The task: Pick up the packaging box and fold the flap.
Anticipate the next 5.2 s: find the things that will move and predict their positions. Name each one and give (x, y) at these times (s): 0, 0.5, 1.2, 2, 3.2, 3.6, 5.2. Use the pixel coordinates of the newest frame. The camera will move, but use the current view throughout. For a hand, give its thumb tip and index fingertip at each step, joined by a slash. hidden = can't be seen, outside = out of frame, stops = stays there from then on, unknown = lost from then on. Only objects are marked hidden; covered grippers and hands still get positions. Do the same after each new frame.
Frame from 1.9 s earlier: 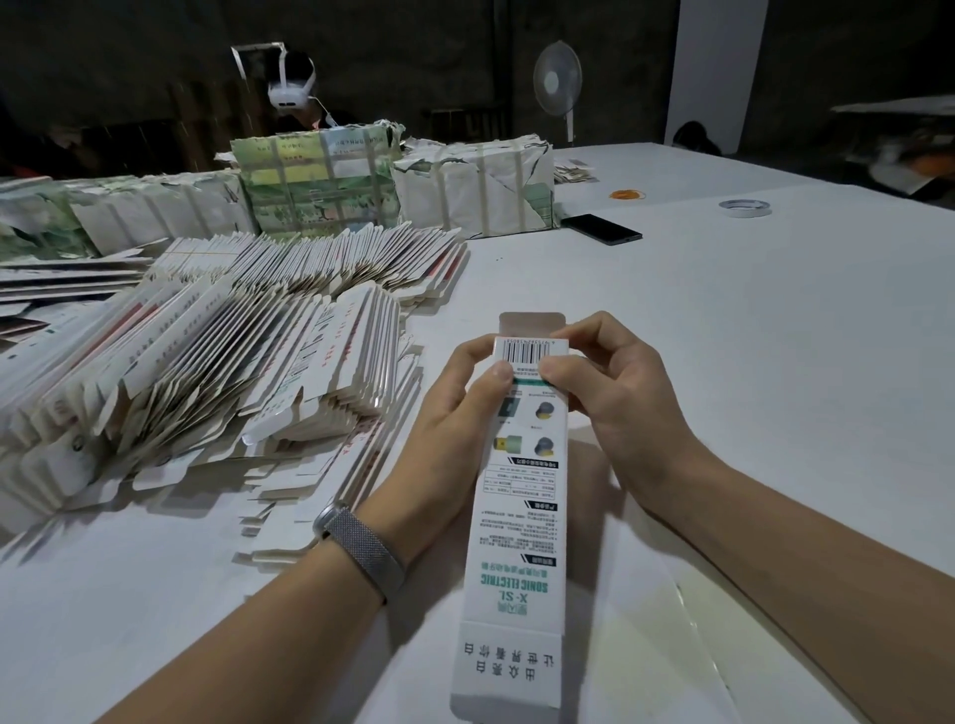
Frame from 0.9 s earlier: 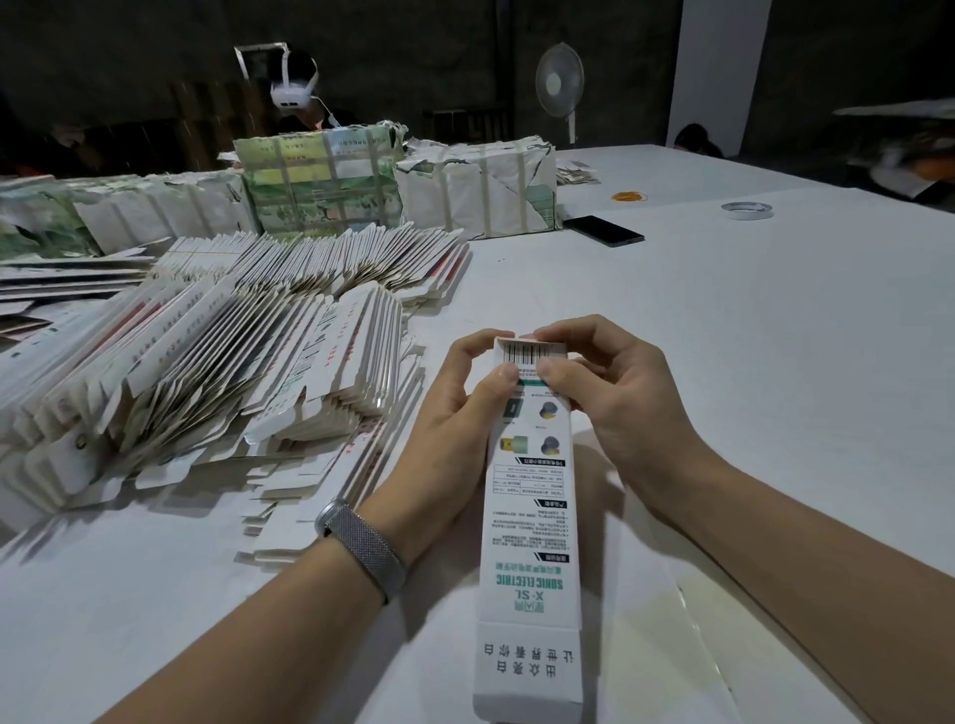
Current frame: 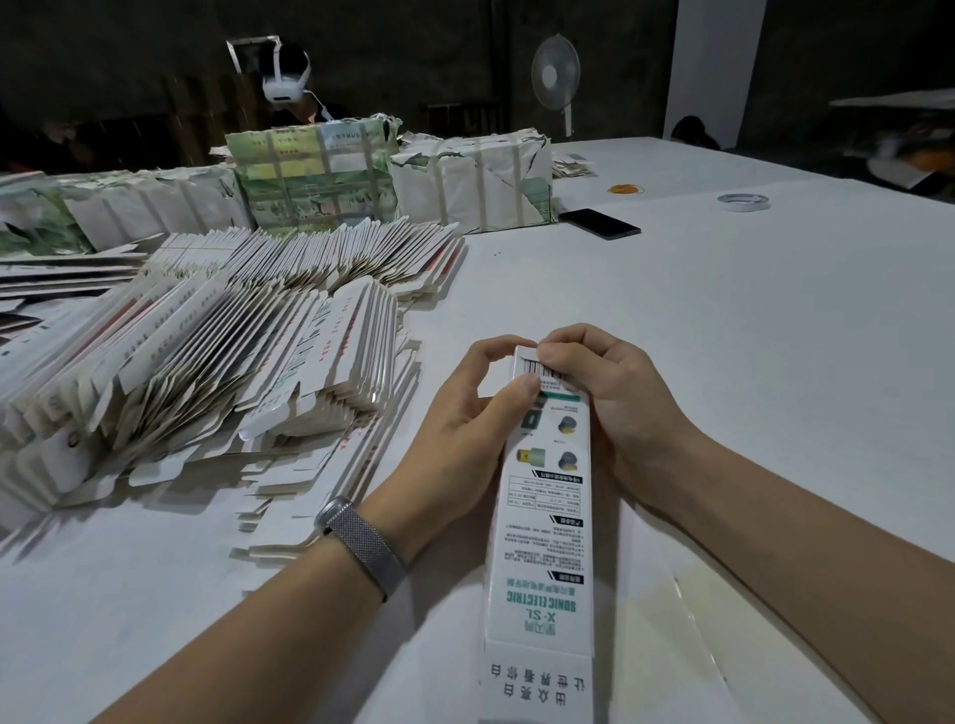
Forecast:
white toothbrush packaging box: (543, 519) (546, 524) (532, 523) (527, 515) (534, 502) (544, 501) outside
left hand: (531, 380)/(537, 352) (537, 385)/(542, 355) (536, 386)/(540, 341) (517, 372)/(521, 347) (505, 360)/(505, 343) (507, 359)/(507, 343) (493, 376)/(509, 381)
right hand: (531, 353)/(543, 359) (536, 356)/(546, 368) (547, 351)/(545, 366) (549, 350)/(542, 331) (528, 348)/(539, 338) (533, 344)/(534, 338) outside

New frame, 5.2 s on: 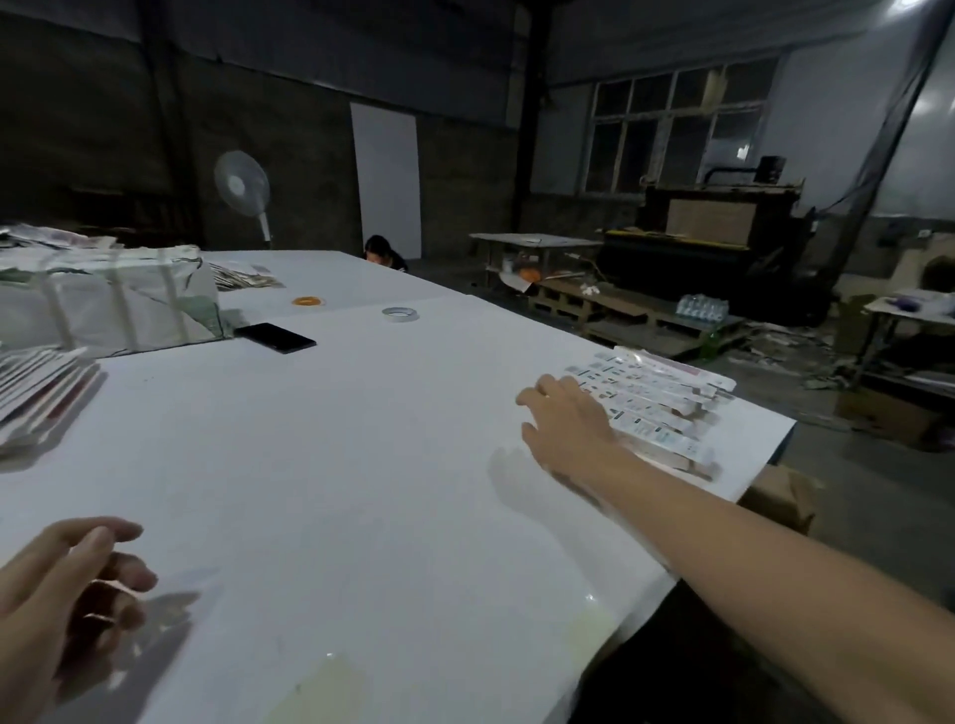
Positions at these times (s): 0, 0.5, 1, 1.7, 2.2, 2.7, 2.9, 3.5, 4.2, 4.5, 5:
white toothbrush packaging box: outside outside outside (63, 510) (140, 516) (85, 535) (57, 551) (72, 552) (85, 567) (98, 575) (76, 646)
left hand: (108, 539)/(141, 535) (87, 579)/(100, 521) outside outside/(15, 488) (96, 587)/(80, 515) (113, 514)/(122, 493) (98, 517)/(142, 484) (75, 521)/(128, 481) (78, 527)/(111, 522) (91, 528)/(121, 534) (44, 524)/(51, 484)
right hand: (527, 416)/(518, 395) (127, 525)/(108, 512) (162, 529)/(128, 530) (156, 468)/(171, 456) (190, 472)/(175, 467) (143, 473)/(104, 469) (93, 510)/(91, 448) (99, 536)/(144, 460) (122, 513)/(142, 464) (146, 500)/(160, 441) (109, 553)/(124, 450)

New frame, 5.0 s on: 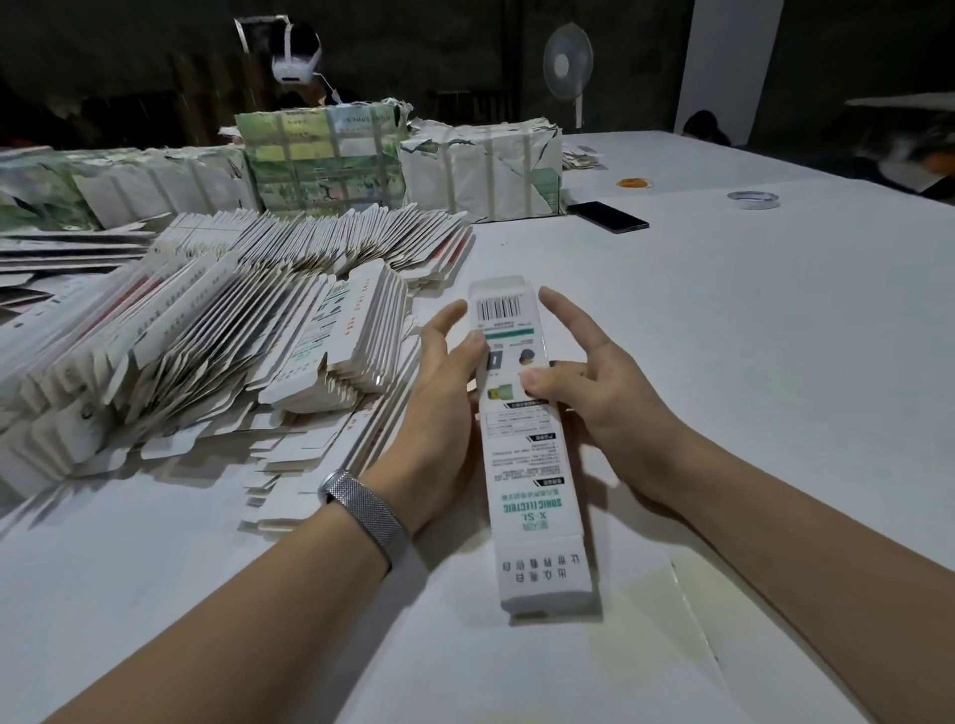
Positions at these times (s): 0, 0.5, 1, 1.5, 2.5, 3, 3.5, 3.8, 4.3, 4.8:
white toothbrush packaging box: (522, 436) (559, 451) (554, 461) (556, 462) (564, 473) (560, 475) (564, 476) (571, 486) (576, 498) (566, 502)
left hand: (486, 332)/(484, 304) (512, 346)/(517, 329) (518, 350)/(527, 330) (519, 351)/(515, 328) (524, 354)/(528, 329) (525, 357)/(532, 326) (524, 356)/(530, 327) (532, 360)/(536, 332) (540, 368)/(545, 337) (554, 367)/(552, 336)
right hand: (521, 372)/(534, 287) (559, 339)/(542, 306) (554, 343)/(544, 329) (553, 342)/(576, 300) (565, 351)/(548, 321) (557, 346)/(559, 326) (559, 345)/(571, 342) (559, 337)/(573, 345) (561, 341)/(564, 339) (563, 343)/(573, 360)

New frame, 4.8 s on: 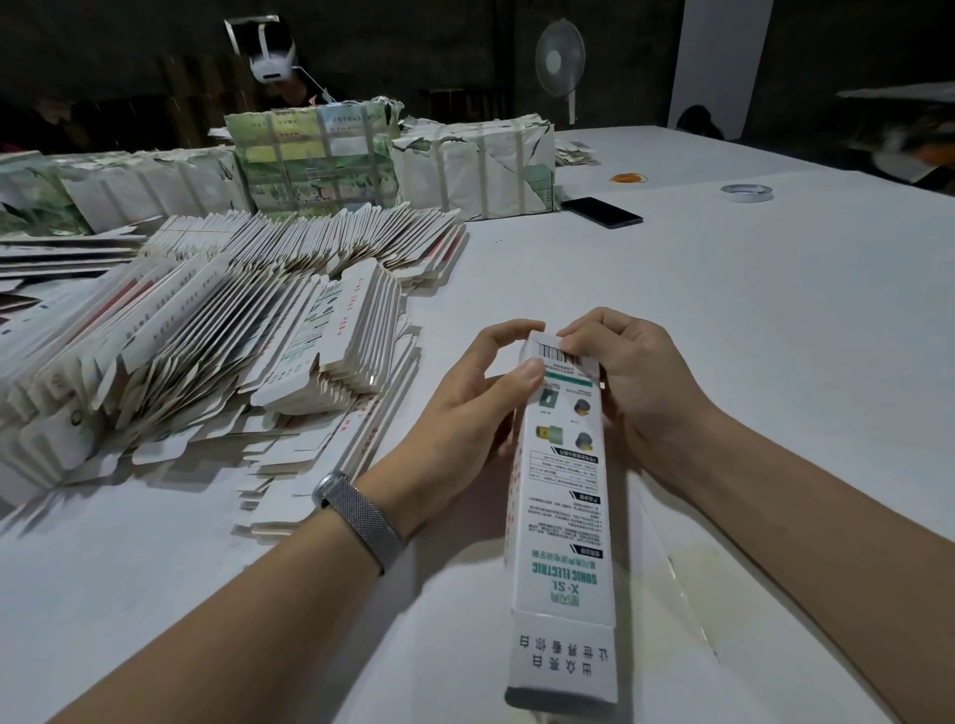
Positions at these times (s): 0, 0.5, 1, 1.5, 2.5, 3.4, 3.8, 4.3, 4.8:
white toothbrush packaging box: (563, 500) (544, 499) (519, 500) (501, 498) (517, 473) (612, 402) outside outside outside
left hand: (547, 364)/(546, 333) (530, 366)/(544, 328) (532, 371)/(546, 325) (532, 365)/(541, 336) (498, 342)/(506, 312) (486, 327)/(464, 294) (494, 342)/(495, 314) (507, 351)/(520, 332) (503, 382)/(519, 366)
right hand: (557, 340)/(567, 356) (552, 333)/(552, 351) (561, 335)/(556, 352) (558, 337)/(544, 353) (538, 337)/(547, 328) (554, 358)/(543, 285) outside outside (521, 355)/(499, 350)

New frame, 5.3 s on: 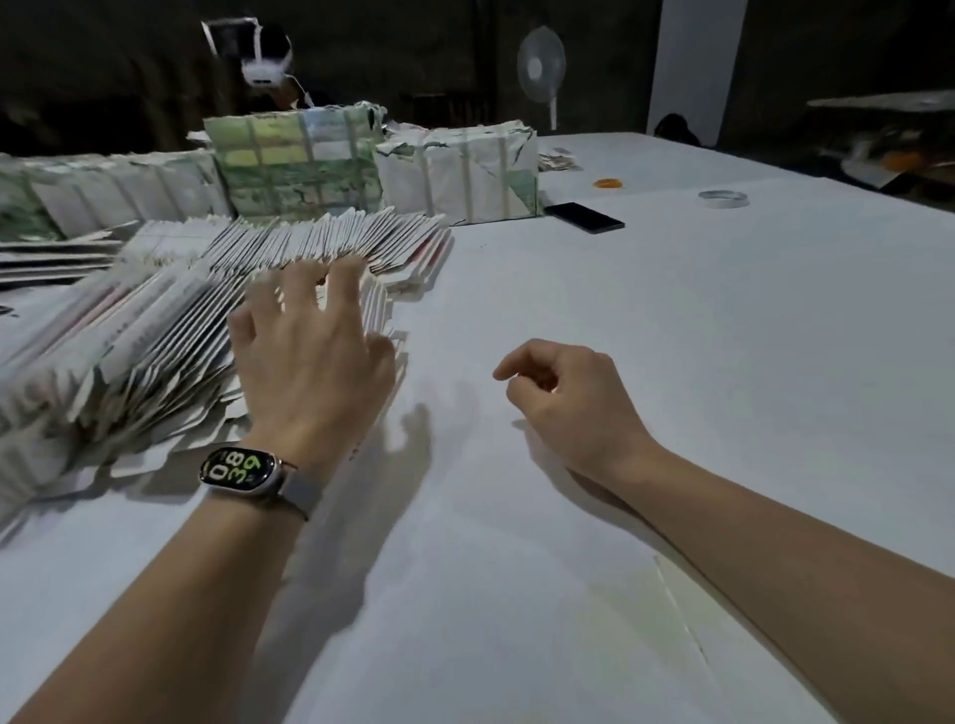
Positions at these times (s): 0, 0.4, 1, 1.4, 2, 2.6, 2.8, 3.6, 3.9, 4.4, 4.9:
white toothbrush packaging box: (316, 325) (461, 326) (488, 384) (514, 382) (504, 417) (505, 409) (507, 408) (521, 458) (525, 460) (526, 467) (531, 481)
left hand: (365, 344)/(352, 275) (410, 370)/(464, 309) (438, 325)/(511, 334) (478, 337)/(488, 329) (460, 335)/(521, 339) (467, 326)/(517, 323) (465, 328)/(531, 334) (481, 338)/(468, 305) (485, 329)/(471, 309) (488, 341)/(493, 333) (500, 343)/(504, 339)
right hand: (518, 382)/(493, 382) (514, 367)/(499, 359) (499, 342)/(511, 296) (532, 326)/(513, 291) (485, 367)/(524, 293) (498, 365)/(478, 307) (501, 361)/(480, 310) (511, 361)/(527, 284) (511, 362)/(522, 287) (508, 365)/(508, 311) (521, 350)/(519, 337)

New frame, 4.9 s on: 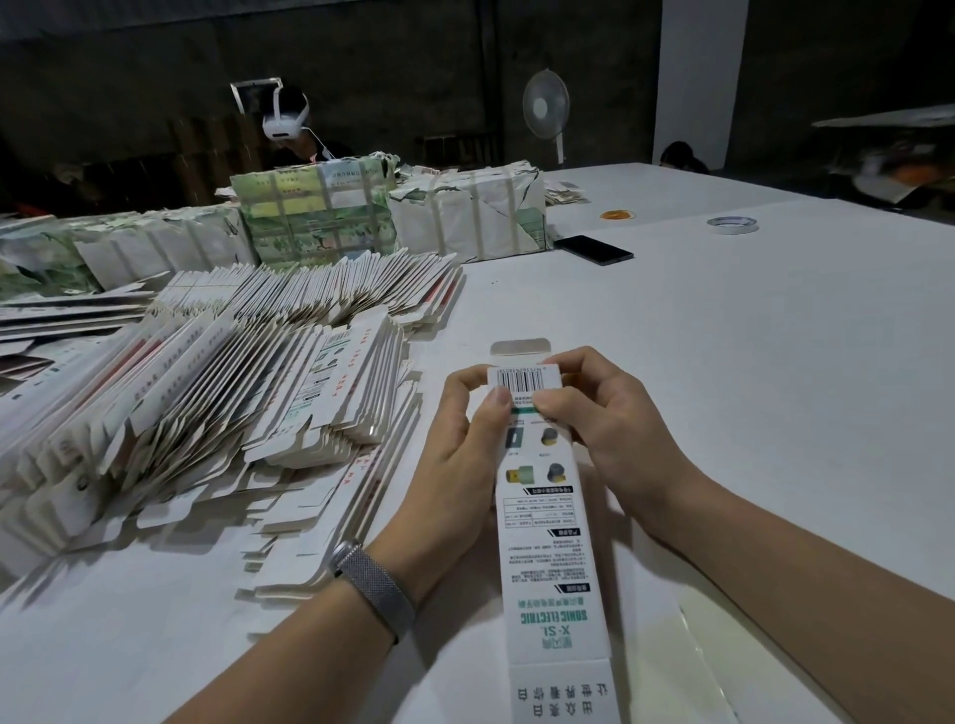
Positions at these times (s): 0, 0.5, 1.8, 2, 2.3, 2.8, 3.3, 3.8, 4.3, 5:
white toothbrush packaging box: (545, 533) (545, 534) (560, 561) (560, 566) (559, 572) (559, 573) (536, 567) (533, 559) (538, 534) (541, 532)
left hand: (509, 387)/(514, 381) (513, 396)/(516, 369) (547, 414)/(545, 393) (553, 413)/(545, 396) (548, 427)/(544, 386) (554, 429)/(544, 387) (537, 420)/(530, 398) (530, 411)/(521, 390) (510, 399)/(497, 380) (509, 397)/(499, 381)
right hand: (532, 392)/(529, 380) (539, 397)/(536, 351) (539, 394)/(543, 398) (530, 395)/(548, 404) (535, 397)/(539, 402) (537, 385)/(530, 400) (545, 384)/(533, 400) (562, 360)/(539, 368) (536, 378)/(538, 366) (533, 377)/(538, 374)

